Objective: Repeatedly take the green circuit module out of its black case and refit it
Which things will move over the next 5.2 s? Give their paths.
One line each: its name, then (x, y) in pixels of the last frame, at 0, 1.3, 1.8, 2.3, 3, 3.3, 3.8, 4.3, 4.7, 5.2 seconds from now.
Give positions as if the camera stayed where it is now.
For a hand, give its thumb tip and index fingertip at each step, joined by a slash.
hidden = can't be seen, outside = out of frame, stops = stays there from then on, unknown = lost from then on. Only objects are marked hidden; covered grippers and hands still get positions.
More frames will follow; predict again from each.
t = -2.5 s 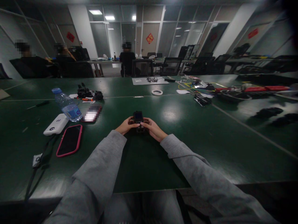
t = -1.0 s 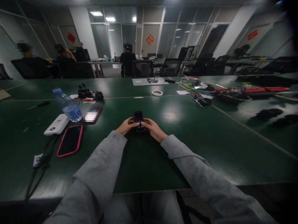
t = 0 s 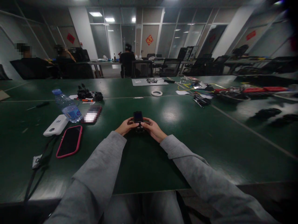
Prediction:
left hand: (138, 124)/(137, 118) (138, 123)/(137, 117) (137, 119)/(136, 118) (135, 118)/(137, 119) (136, 122)/(136, 115) (136, 123)/(137, 115) (136, 123)/(137, 116) (137, 121)/(135, 117) (135, 117)/(134, 116) (130, 114)/(136, 116)

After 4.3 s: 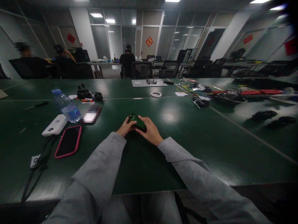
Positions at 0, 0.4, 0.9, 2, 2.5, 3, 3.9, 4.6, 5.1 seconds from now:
black plastic case: (137, 123) (137, 120) (137, 123) (134, 123) (140, 120) (140, 118) (148, 120) (185, 123) (223, 126)
green circuit module: (137, 122) (137, 120) (138, 124) hidden (131, 123) (129, 123) (126, 122) stops
left hand: (137, 121)/(134, 117) (134, 118)/(134, 116) (129, 114)/(136, 117) (127, 114)/(138, 118) (123, 115)/(135, 118) (122, 115)/(133, 117) (121, 115)/(129, 114) stops
right hand: (138, 129)/(139, 116) (145, 119)/(142, 118) (143, 122)/(140, 119) (136, 128)/(137, 119) (145, 119)/(143, 118) (144, 120)/(145, 116) (152, 125)/(155, 115) unknown

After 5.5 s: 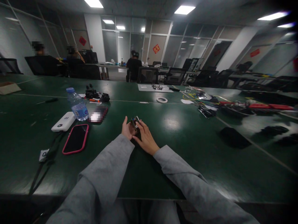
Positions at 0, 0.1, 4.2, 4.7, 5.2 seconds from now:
black plastic case: (234, 138) (234, 138) hidden (182, 123) (149, 125)
green circuit module: (135, 123) (136, 124) hidden hidden (145, 126)
left hand: (127, 117)/(137, 119) (128, 116)/(138, 119) (141, 119)/(149, 121) (139, 118)/(144, 120) (144, 123)/(143, 122)

